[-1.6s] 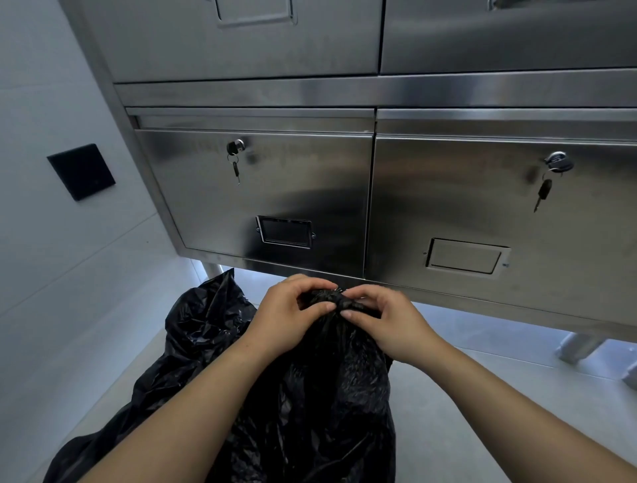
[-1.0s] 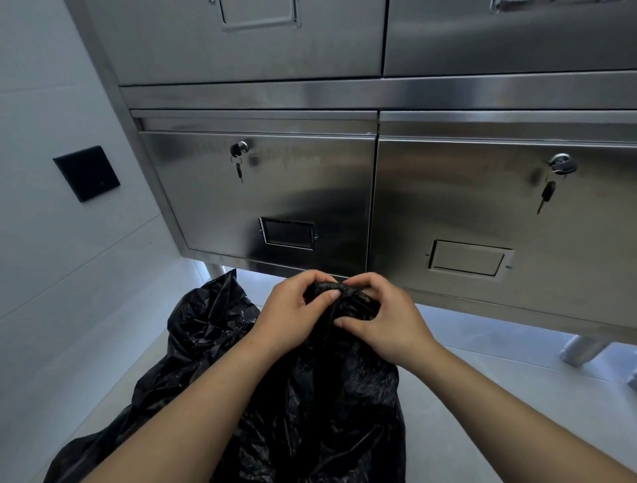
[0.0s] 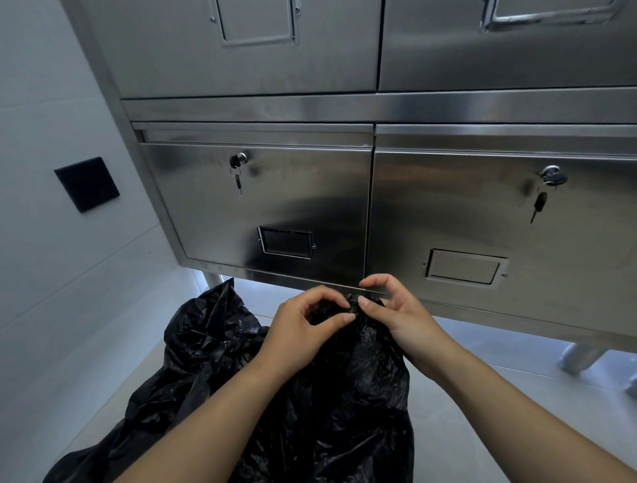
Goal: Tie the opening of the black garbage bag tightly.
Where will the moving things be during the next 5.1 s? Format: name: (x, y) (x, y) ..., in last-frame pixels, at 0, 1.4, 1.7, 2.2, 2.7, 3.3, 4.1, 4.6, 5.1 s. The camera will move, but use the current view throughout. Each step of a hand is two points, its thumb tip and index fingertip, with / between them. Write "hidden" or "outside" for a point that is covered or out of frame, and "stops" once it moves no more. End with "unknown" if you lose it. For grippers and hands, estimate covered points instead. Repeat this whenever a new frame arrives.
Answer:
black garbage bag: (307, 400) (305, 399) (307, 394) (303, 405) (303, 416) (300, 427) (296, 431) (297, 418) (296, 427)
left hand: (353, 314)/(350, 304) (343, 302)/(352, 285) (335, 296)/(350, 282) (341, 314)/(351, 300) (338, 313)/(342, 308) (314, 317)/(322, 320) (328, 329)/(333, 327) (315, 323)/(319, 328) (325, 342)/(329, 334)
right hand: (357, 299)/(358, 285) (368, 295)/(367, 298) (375, 283)/(373, 283) (374, 289)/(375, 299) (372, 296)/(370, 310) (404, 316)/(400, 327) (392, 336)/(398, 324) (392, 345)/(394, 356) (377, 348)/(386, 348)

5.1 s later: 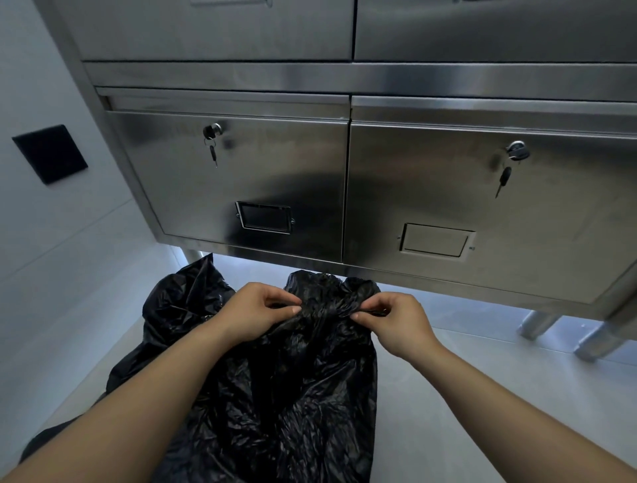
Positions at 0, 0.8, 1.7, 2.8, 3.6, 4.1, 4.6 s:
black garbage bag: (271, 386) (272, 383) (273, 391) (260, 427) (265, 418) (259, 414) (269, 420)
left hand: (300, 309)/(304, 302) (273, 300)/(277, 304) (285, 297)/(294, 293) (285, 299)/(286, 314) (272, 288)/(274, 283) (257, 286)/(263, 280) (293, 305)/(286, 298)
right hand: (349, 315)/(357, 314) (399, 317)/(405, 317) (388, 317)/(391, 313) (387, 316)/(392, 309) (404, 332)/(411, 333) (418, 343)/(421, 341) (404, 368)/(405, 364)

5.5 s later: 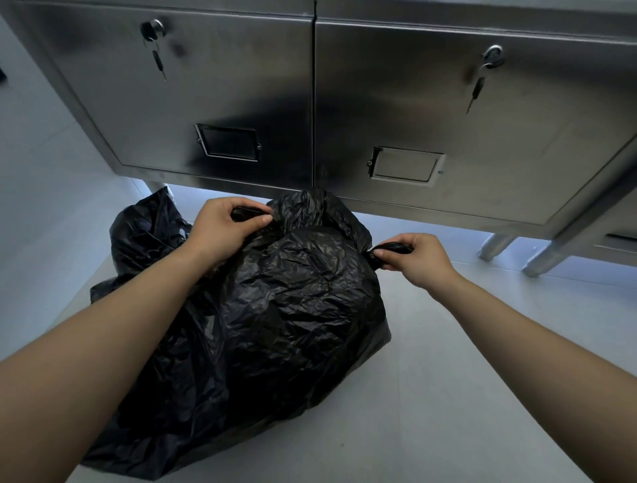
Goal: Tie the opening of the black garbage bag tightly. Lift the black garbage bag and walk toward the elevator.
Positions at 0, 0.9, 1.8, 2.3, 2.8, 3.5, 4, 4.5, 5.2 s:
black garbage bag: (254, 329) (261, 309) (273, 288) (275, 293) (277, 298) (245, 296) (236, 312) outside hidden
left hand: (270, 217)/(271, 211) (262, 202)/(263, 195) (310, 187)/(311, 175) (321, 190)/(318, 185) (304, 209)/(312, 194) (258, 206)/(260, 197) (243, 216)/(243, 209) outside unknown
right hand: (376, 254)/(378, 251) (394, 235)/(395, 226) (334, 210)/(333, 202) (308, 213)/(331, 212) (313, 218)/(307, 190) (261, 219)/(262, 170) (259, 226)/(252, 207) outside unknown

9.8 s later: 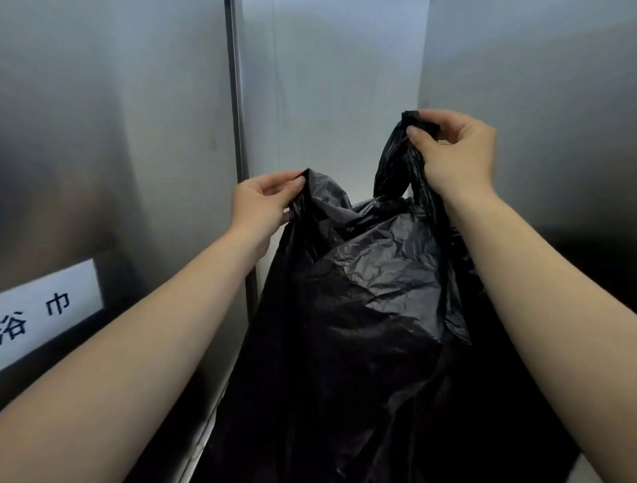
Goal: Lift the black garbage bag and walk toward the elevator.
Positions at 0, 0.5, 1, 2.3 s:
black garbage bag: (353, 334) (336, 336) (344, 330) (345, 383)
left hand: (303, 181)/(304, 178) (300, 253)/(299, 250) (306, 253)/(306, 249) (331, 311)/(317, 299)
right hand: (407, 127)/(409, 115) (386, 202)/(388, 192) (382, 214)/(384, 204) (366, 293)/(379, 271)

